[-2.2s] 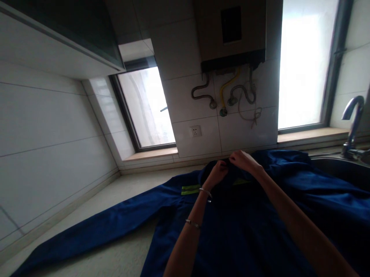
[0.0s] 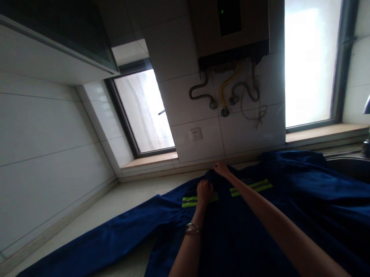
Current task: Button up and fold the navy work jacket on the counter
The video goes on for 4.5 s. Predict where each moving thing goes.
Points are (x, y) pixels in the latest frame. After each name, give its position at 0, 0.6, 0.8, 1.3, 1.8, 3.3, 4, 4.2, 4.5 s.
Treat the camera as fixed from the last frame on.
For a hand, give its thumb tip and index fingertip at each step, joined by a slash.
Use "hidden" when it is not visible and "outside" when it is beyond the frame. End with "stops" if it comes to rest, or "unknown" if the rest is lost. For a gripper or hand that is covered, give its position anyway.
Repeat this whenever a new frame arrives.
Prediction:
left hand: (210, 184)/(210, 183) (225, 190)/(220, 182) (225, 190)/(221, 183) (225, 192)/(221, 182) (231, 189)/(228, 179) (226, 192)/(221, 182) (230, 191)/(229, 183) stops
right hand: (214, 166)/(216, 167) (211, 173)/(210, 171) (207, 171)/(210, 172) (208, 170)/(209, 167) (231, 162)/(232, 163) (206, 170)/(205, 169) (241, 170)/(241, 170) (242, 168)/(242, 169) (232, 165)/(233, 165)

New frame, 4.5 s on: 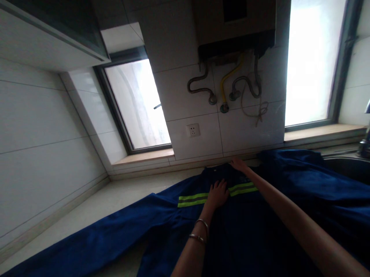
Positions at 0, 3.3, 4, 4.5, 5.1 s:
navy work jacket with neon stripes: (229, 234) hidden outside outside outside
right hand: (230, 163)/(231, 163) outside/(342, 270) outside/(265, 260) outside outside

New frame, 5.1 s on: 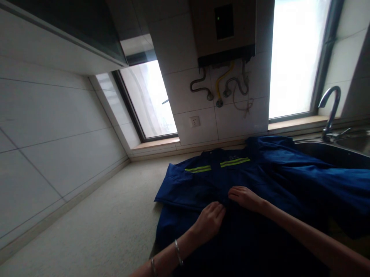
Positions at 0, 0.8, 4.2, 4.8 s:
left hand: (221, 217)/(228, 208) (219, 162)/(223, 157) (135, 203)/(138, 198) (166, 206)/(176, 198)
right hand: (232, 199)/(230, 201) (239, 161)/(236, 159) unknown

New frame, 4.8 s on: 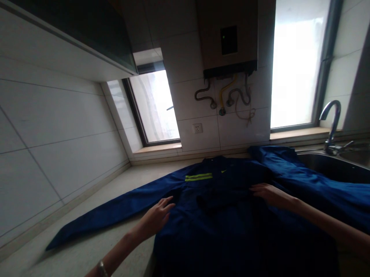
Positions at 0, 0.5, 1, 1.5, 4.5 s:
navy work jacket with neon stripes: hidden (224, 214) (223, 212) (223, 212) (220, 202)
left hand: (166, 214)/(177, 206) (202, 201)/(209, 195) (210, 186)/(212, 186) (214, 191)/(216, 189) unknown

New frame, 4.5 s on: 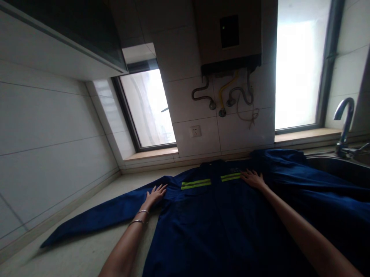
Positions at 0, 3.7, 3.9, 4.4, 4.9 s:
right hand: (241, 177)/(242, 171) (213, 155)/(212, 155) (222, 168)/(220, 167) (228, 163)/(228, 159) (228, 166)/(226, 164)

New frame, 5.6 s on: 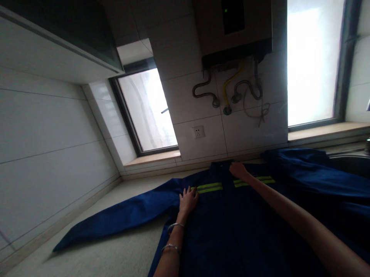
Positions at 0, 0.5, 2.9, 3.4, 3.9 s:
left hand: (198, 193)/(196, 187) (198, 194)/(196, 187) (193, 213)/(194, 204) (187, 211)/(188, 201) (181, 217)/(180, 207)

